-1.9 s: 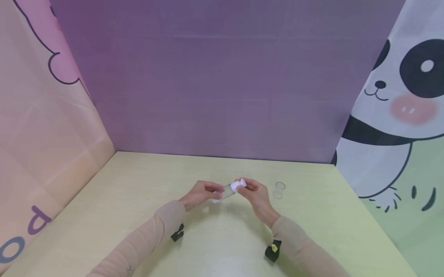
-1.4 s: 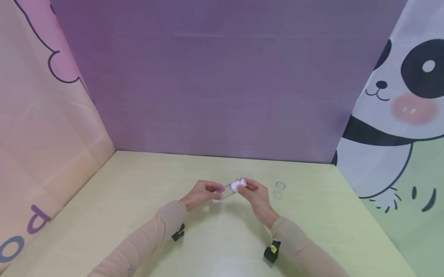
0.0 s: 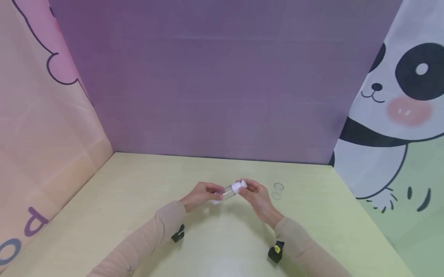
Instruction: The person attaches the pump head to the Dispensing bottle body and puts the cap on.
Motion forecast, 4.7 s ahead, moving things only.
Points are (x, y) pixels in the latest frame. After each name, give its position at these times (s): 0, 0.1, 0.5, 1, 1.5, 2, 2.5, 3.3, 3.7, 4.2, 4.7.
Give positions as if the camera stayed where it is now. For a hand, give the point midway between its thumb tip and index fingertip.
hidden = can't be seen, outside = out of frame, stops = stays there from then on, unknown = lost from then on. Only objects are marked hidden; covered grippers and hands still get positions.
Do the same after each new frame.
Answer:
white pump head: (239, 186) (239, 186) (237, 186) (237, 184) (231, 177) (230, 175) (230, 177) (231, 178) (233, 178) (234, 177) (238, 178)
clear plastic cap: (277, 191) (277, 191) (277, 191) (277, 191) (277, 191) (277, 191) (277, 191) (278, 191) (281, 187) (287, 173) (281, 168)
right hand: (241, 184) (240, 185) (239, 184) (244, 184) (278, 174) (286, 179) (281, 186) (276, 188) (278, 183) (283, 170) (278, 165)

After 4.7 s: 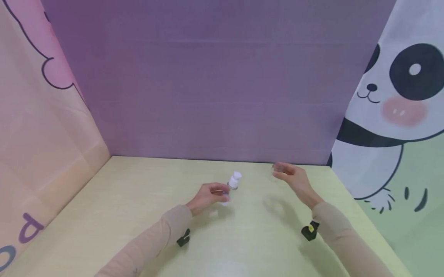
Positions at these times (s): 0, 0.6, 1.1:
clear plastic cap: (277, 169) (263, 164) (246, 160)
right hand: (275, 167) (262, 159) (247, 154)

